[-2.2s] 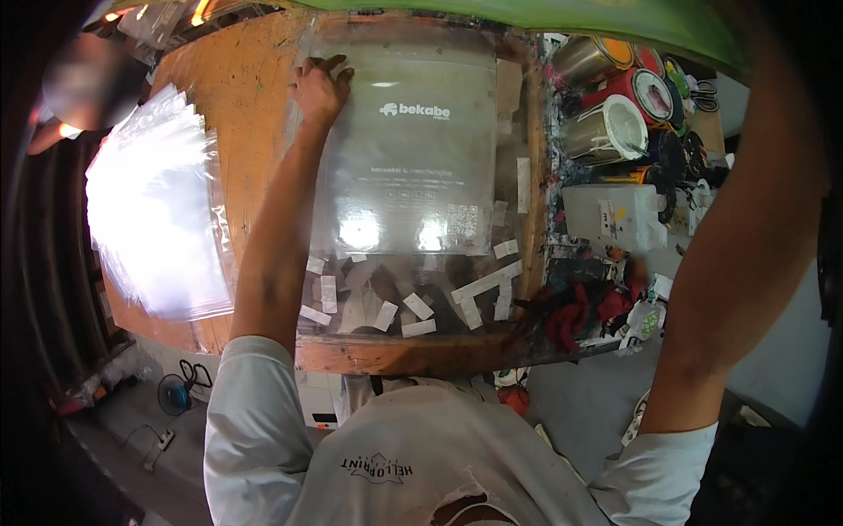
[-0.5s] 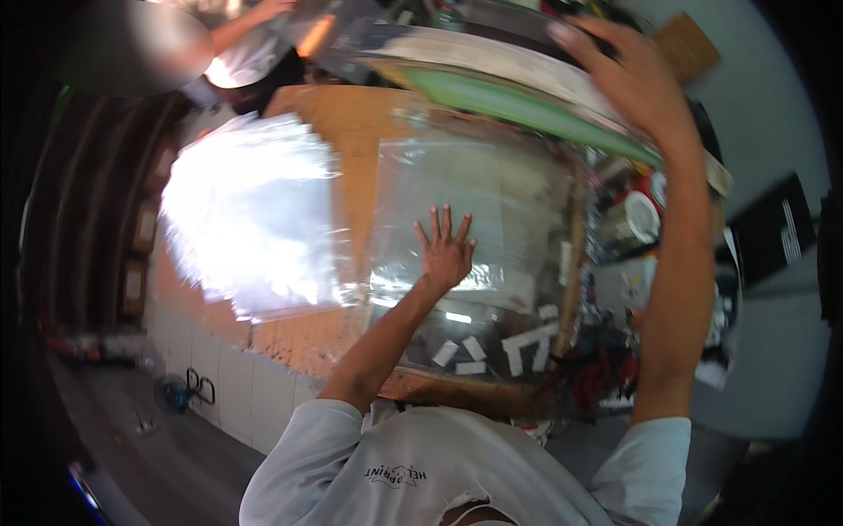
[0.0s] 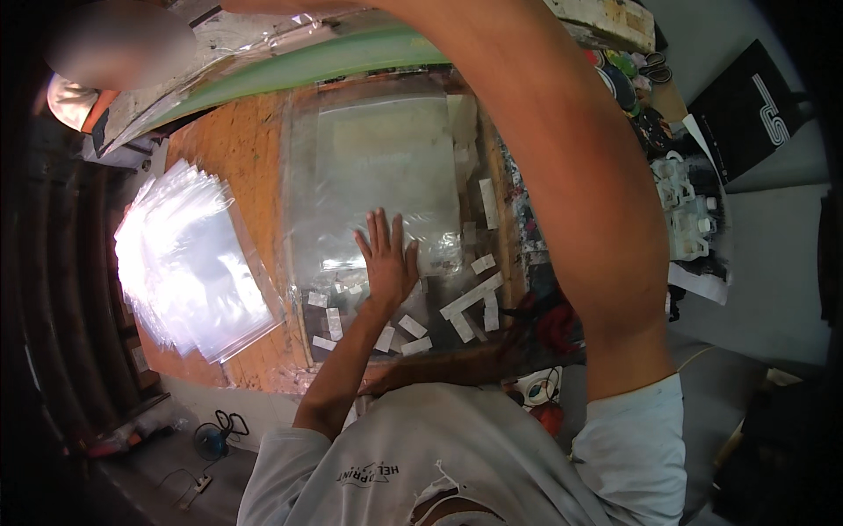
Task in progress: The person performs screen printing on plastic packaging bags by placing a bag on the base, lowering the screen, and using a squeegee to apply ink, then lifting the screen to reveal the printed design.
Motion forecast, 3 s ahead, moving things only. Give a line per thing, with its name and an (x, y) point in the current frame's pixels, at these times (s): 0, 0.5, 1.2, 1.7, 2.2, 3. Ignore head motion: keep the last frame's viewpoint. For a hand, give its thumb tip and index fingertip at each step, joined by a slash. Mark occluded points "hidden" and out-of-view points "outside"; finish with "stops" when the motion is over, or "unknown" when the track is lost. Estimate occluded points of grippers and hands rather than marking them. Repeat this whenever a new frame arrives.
red-framed printing screen: (329, 55) (324, 78) (377, 190) (381, 189) (380, 195) (386, 188)
dark squeegee: (229, 17) (194, 59) (395, 209) (379, 114) (395, 282) (388, 125)
left hand: (414, 244)/(398, 214) (420, 271)/(410, 243) (350, 321)/(361, 316) (360, 326)/(370, 323) (363, 313)/(371, 302) (362, 316)/(372, 306)
right hand: outside outside/(308, 14) (397, 217)/(368, 190) (379, 116)/(352, 98) (397, 288)/(363, 262) (383, 126)/(359, 103)

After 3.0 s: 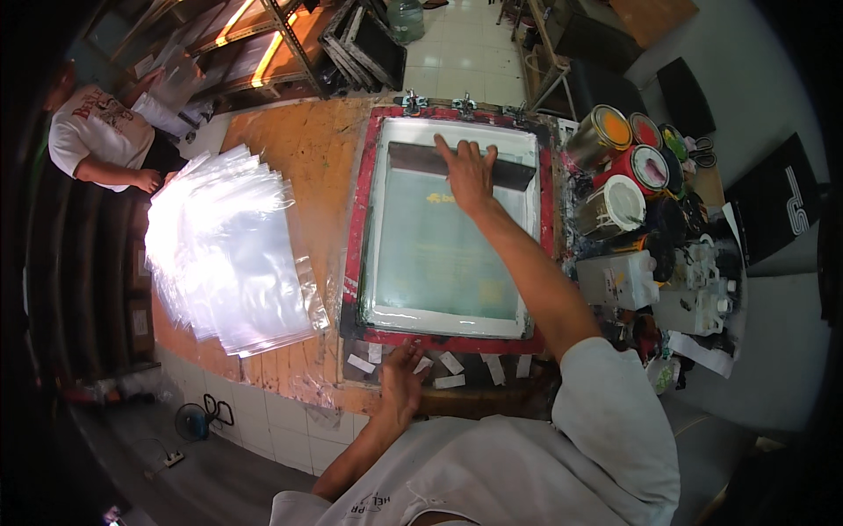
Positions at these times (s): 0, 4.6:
red-framed printing screen: (448, 226) (465, 66)
left hand: (403, 344)/(411, 335) (173, 262)/(161, 266)
right hand: (456, 167)/(439, 139) outside

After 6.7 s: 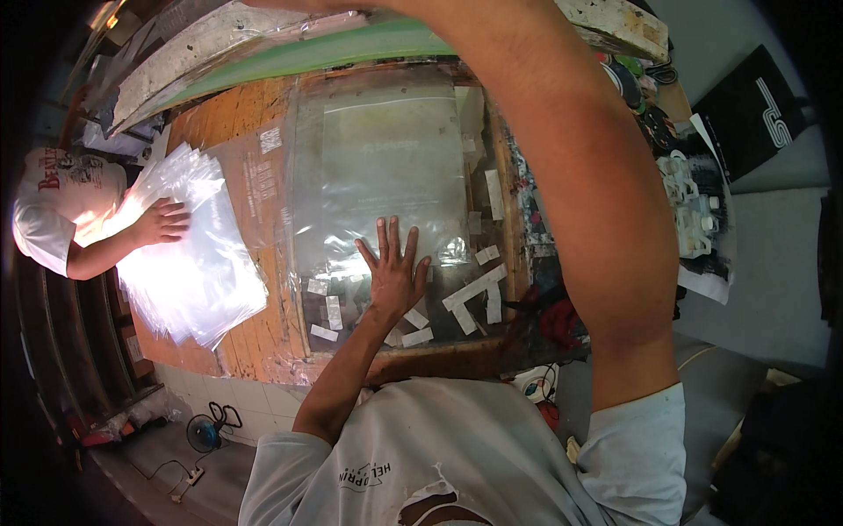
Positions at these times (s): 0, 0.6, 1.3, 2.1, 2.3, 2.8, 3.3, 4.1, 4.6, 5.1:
red-framed printing screen: (356, 46) (345, 95) (388, 178) (387, 176) (384, 176) (362, 177) (278, 108) (278, 45) (314, 65) (279, 60)
dark squeegee: hidden (355, 26) (403, 262) (389, 103) (390, 108) (392, 264) (293, 40) outside outside outside
clear plastic bag: (393, 187) (371, 192) hidden hidden hidden hidden (355, 200) (223, 200) (103, 153) (103, 153)
clear plastic bag: hidden hidden hidden hidden hidden hidden hidden hidden (226, 262) (308, 192)
left hand: (426, 259)/(413, 230) (411, 261)/(396, 227) (356, 297)/(369, 292) (360, 306)/(365, 312) (361, 307)/(363, 309) (344, 306)/(342, 296) (320, 125)/(314, 114) (200, 210)/(199, 208) (237, 294)/(214, 293) (366, 214)/(350, 188)
right hand: outside (257, 54)/(308, 37) (399, 263)/(372, 238) (383, 109)/(359, 78) (388, 109)/(360, 89) (389, 271)/(351, 234) (246, 48)/(299, 1) outside outside outside

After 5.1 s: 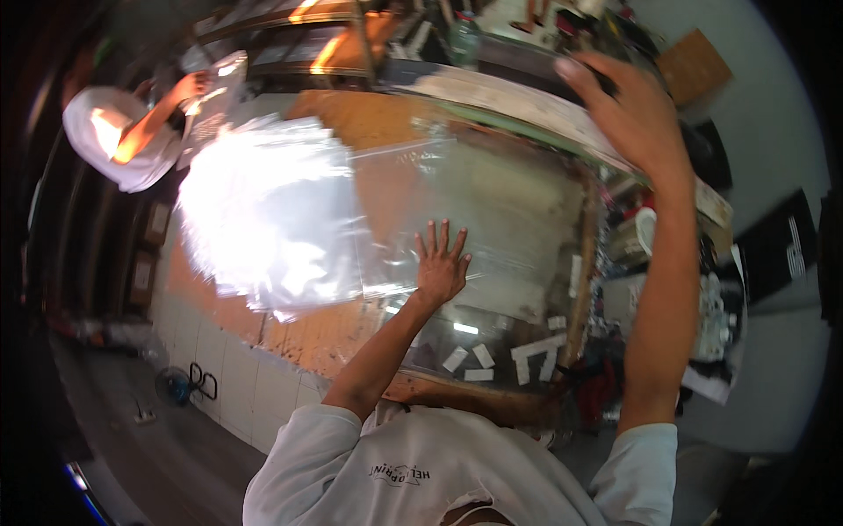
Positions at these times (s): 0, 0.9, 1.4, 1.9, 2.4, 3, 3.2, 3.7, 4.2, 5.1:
red-framed printing screen: (527, 116) (595, 142) (571, 136) (509, 236) (499, 232) (498, 235) (499, 231) (535, 204) (545, 119) (548, 128)
dark squeegee: (553, 72) hidden hidden (500, 299) (492, 295) (516, 177) (508, 231) (552, 248) (579, 87) (557, 56)
clear plastic bag: (421, 217) (500, 239) (496, 240) hidden hidden hidden hidden hidden (492, 250) (272, 212)
left hand: (464, 257)/(460, 229) (499, 311)/(493, 280) (501, 310)/(493, 277) (431, 320)/(441, 319) (435, 320)/(431, 325) (429, 327)/(435, 336) (433, 330)/(433, 336) (453, 287)/(455, 257) (459, 166)/(453, 154) (213, 234)/(188, 239)
right hand: (561, 68)/(581, 61) (587, 63)/(586, 88) (566, 55)/(573, 89) (488, 297)/(486, 263) (486, 297)/(474, 266) (506, 185)/(499, 150) (502, 239)/(492, 199) (515, 255)/(534, 203) (566, 76)/(583, 70) (583, 56)/(593, 52)

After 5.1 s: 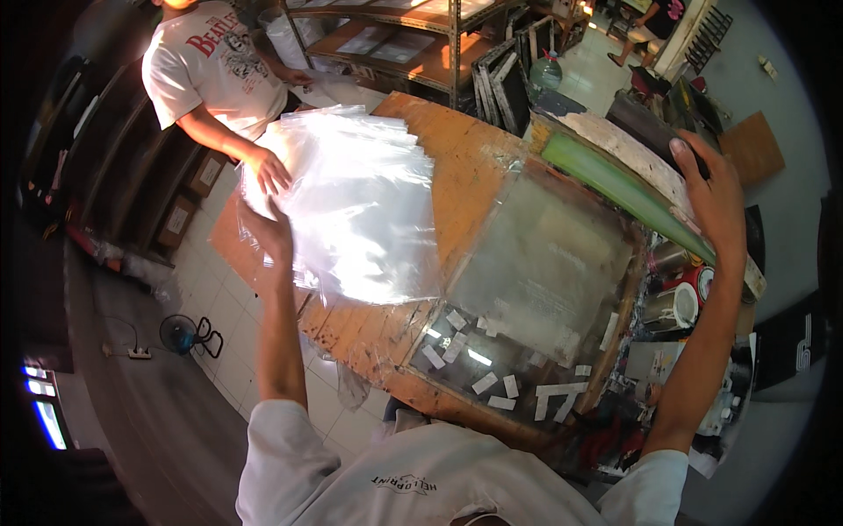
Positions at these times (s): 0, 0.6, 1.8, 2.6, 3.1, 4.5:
red-framed printing screen: (632, 195) (661, 198) (658, 199) (662, 207) (662, 209) (553, 275)
dark squeegee: (655, 134) (682, 165) (681, 158) hidden hidden (579, 210)
clear plastic bag: hidden (595, 273) (609, 290) (603, 287) (594, 290) hidden
clear plastic bag: hidden (465, 236) (422, 222) (404, 219) stops
left hand: (278, 200)/(250, 197) (558, 322)/(569, 293) (382, 199)/(370, 183) (542, 343)/(547, 315) (532, 349)/(538, 321) (476, 357)/(479, 360)
right hand: (677, 142)/(682, 137) (678, 143)/(674, 156) (681, 136)/(678, 148) (683, 141)/(676, 149) (683, 147)/(675, 162) (577, 216)/(570, 188)

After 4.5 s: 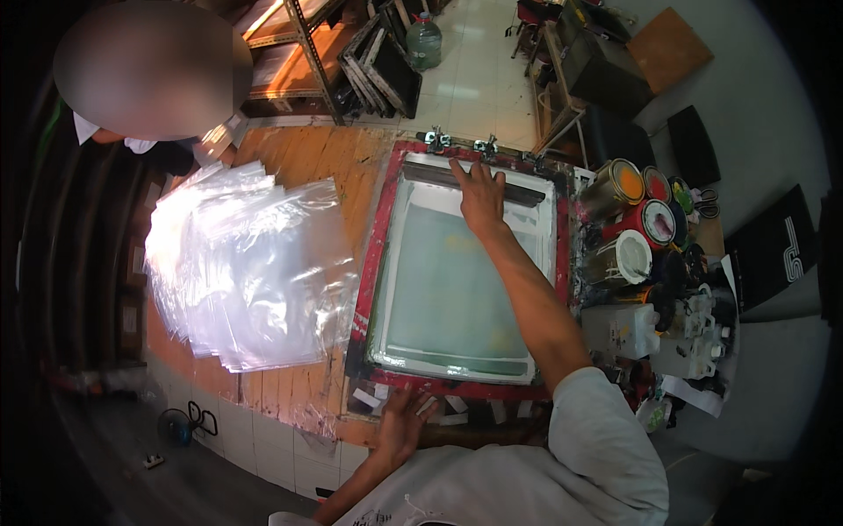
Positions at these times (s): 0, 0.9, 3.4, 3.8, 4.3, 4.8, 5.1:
red-framed printing screen: (464, 270) (466, 269) (516, 138) (490, 137) (556, 183) (556, 185) (535, 196)
dark squeegee: (474, 184) (459, 340) hidden (499, 45) hidden hidden hidden
clear plastic bag: hidden hidden (332, 258) (249, 270) stops
clear plastic bag: (287, 274) (287, 274) hidden (284, 318) (468, 271) (475, 270) (468, 277)
left hand: (407, 386)/(414, 385) (409, 373)/(415, 363) (233, 251)/(232, 248) (298, 289)/(280, 279) (489, 318)/(495, 287) (472, 340)/(465, 310) (471, 348)/(465, 319)
right hand: (474, 190)/(455, 163) (454, 340)/(440, 313) (563, 47)/(575, 41) (531, 49)/(557, 49) (527, 55)/(551, 102) (538, 65)/(547, 94) (532, 94)/(550, 116)

